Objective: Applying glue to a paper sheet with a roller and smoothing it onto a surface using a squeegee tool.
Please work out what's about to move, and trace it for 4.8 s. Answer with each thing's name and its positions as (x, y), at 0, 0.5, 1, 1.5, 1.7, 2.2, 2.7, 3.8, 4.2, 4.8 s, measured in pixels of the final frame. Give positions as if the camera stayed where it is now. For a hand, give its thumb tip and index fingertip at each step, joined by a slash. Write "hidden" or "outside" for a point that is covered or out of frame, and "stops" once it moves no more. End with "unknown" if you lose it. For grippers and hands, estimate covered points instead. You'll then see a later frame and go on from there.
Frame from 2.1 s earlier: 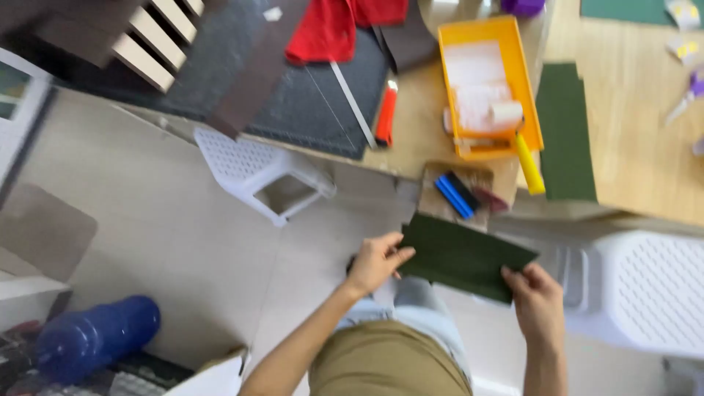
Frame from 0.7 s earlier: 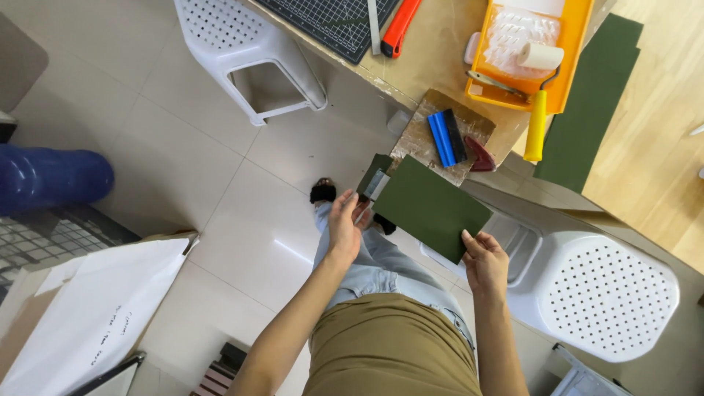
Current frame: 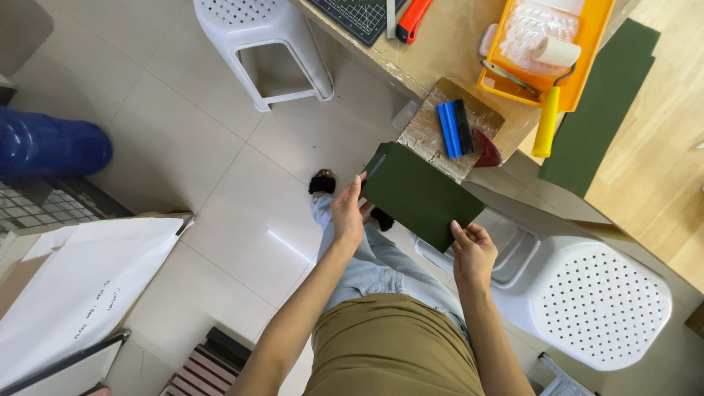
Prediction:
left hand: (360, 176)/(363, 170) (369, 182)/(365, 172) (369, 183)/(365, 173) (372, 184)/(368, 175) (371, 183)/(367, 174) (370, 183)/(366, 173) (370, 183)/(367, 173) (369, 182)/(365, 171) (369, 182)/(365, 172) (353, 168)/(347, 164)
right hand: (455, 224)/(462, 225) (450, 223)/(458, 223) (450, 222)/(458, 223) (399, 152)/(413, 145) (396, 154)/(408, 150) (393, 151)/(405, 151) (393, 150)/(406, 151) (374, 182)/(385, 159) stops

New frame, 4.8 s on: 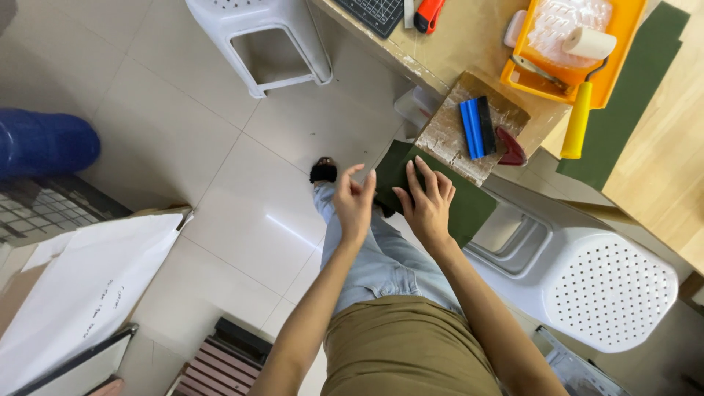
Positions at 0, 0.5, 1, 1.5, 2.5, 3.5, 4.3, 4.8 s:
dark green paper sheet: (438, 197) (443, 202) (438, 198) (438, 194) (443, 199) (454, 201) (447, 205) (453, 206)
blue and black squeegee: (477, 126) (477, 126) (477, 126) (477, 126) (477, 126) (477, 126) (487, 159) (433, 180)
left hand: (372, 174)/(365, 168) (410, 164)/(392, 162) (377, 205)/(370, 189) (405, 170)/(380, 175) (382, 198)/(368, 192) outside (412, 175)/(386, 151) (421, 158)/(415, 146)
right hand: (395, 187)/(407, 164) (398, 190)/(410, 166) (402, 184)/(410, 168) (402, 181)/(409, 167) (406, 185)/(413, 169) (465, 160)/(468, 166) (475, 165)/(518, 153) (425, 189)/(451, 177)

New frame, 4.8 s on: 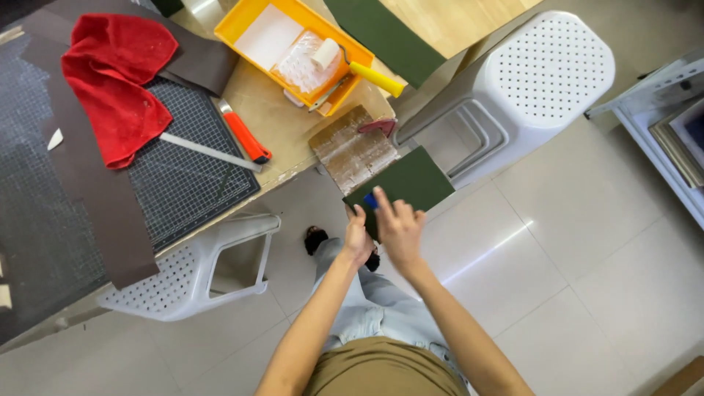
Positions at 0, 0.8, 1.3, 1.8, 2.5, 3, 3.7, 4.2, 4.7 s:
blue and black squeegee: (374, 201) (442, 190) (370, 212) (408, 171) (360, 204) (361, 205) (415, 180) (360, 211) (374, 201)
left hand: (355, 200)/(346, 197) (353, 206)/(346, 197) (357, 203)/(347, 198) (379, 201)/(346, 196) (380, 208)/(344, 198) (379, 207)/(344, 204) (344, 193)/(360, 194) (351, 192)/(355, 196) (355, 189)/(365, 194)
right hand: (378, 210)/(375, 189) (434, 190)/(458, 180) (375, 221)/(374, 200) (413, 180)/(412, 154) (370, 202)/(355, 195) (368, 201)/(351, 195) (415, 192)/(427, 163) (368, 220)/(365, 195) (382, 208)/(373, 187)

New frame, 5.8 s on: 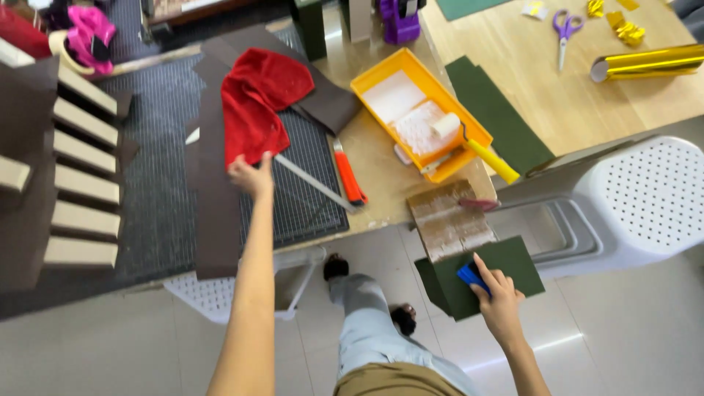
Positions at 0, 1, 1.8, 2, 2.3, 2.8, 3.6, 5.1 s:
dark green paper sheet: (484, 277) (480, 272) (486, 267) (475, 269) (478, 272) (474, 267) (485, 270) (472, 283)
blue and black squeegee: (472, 276) (505, 263) (444, 281) (504, 267) (476, 275) (480, 277) (471, 277) (519, 279)
left hand: (267, 149)/(240, 153) (457, 263)/(424, 269) (438, 259)/(447, 263) (425, 259)/(438, 262) (436, 255)/(441, 254) (428, 257)/(416, 260) (441, 261)/(436, 259) (488, 287)/(504, 264)
right hand: (474, 286)/(476, 257) (502, 272)/(520, 249) (494, 271)/(507, 248) (504, 279)/(521, 253) (480, 286)/(488, 262) (482, 287)/(493, 263) (475, 286)/(485, 265) (527, 285)/(523, 275)

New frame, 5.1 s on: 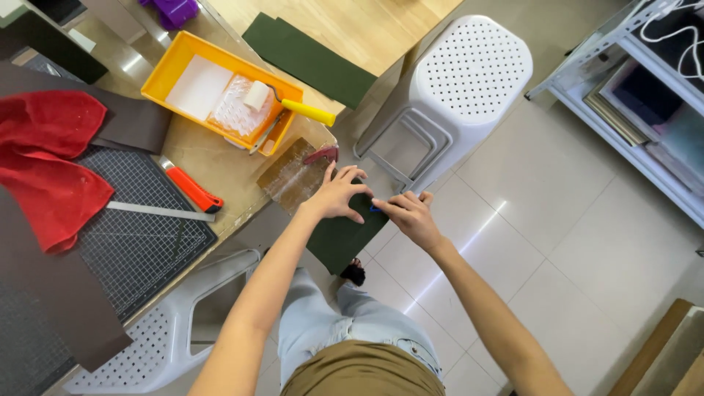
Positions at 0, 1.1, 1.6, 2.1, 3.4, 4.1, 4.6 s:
dark green paper sheet: (344, 229) (346, 227) (351, 220) (351, 220) (351, 220) (344, 220) (356, 210)
blue and black squeegee: (374, 207) hidden (352, 198) (343, 221) (307, 233) (355, 206) (316, 240)
left hand: (363, 224)/(370, 196) (362, 225)/(366, 192) (357, 205)/(349, 188) (351, 215)/(335, 192) (302, 238)/(315, 215) (308, 228)/(295, 239) (301, 227)/(322, 218)
right hand: (384, 209)/(375, 202) (380, 205)/(366, 205) (362, 212)/(363, 190) (351, 243)/(353, 223) (355, 243)/(354, 223) (355, 212)/(361, 188) (316, 247)/(317, 224)

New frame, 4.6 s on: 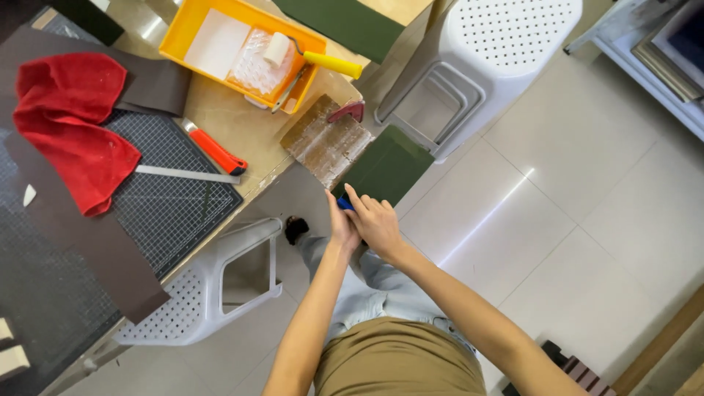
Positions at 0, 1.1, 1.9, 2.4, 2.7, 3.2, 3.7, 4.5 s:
blue and black squeegee: (345, 202) (385, 192) (372, 197) (419, 157) (408, 157) (387, 168) (365, 179) (338, 197)
left hand: (328, 190)/(349, 182) (341, 193)/(333, 192) (348, 182)/(347, 179) (344, 185)/(340, 182) (343, 191)/(338, 189) (331, 190)/(356, 186) (326, 185)/(349, 179) (326, 176)/(328, 183)
right hand: (345, 210)/(346, 187) (382, 195)/(393, 179) (376, 204)/(374, 187) (419, 162)/(427, 143) (413, 162)/(417, 141) (378, 171)/(379, 151) (370, 185)/(368, 164) (343, 199)/(337, 182)

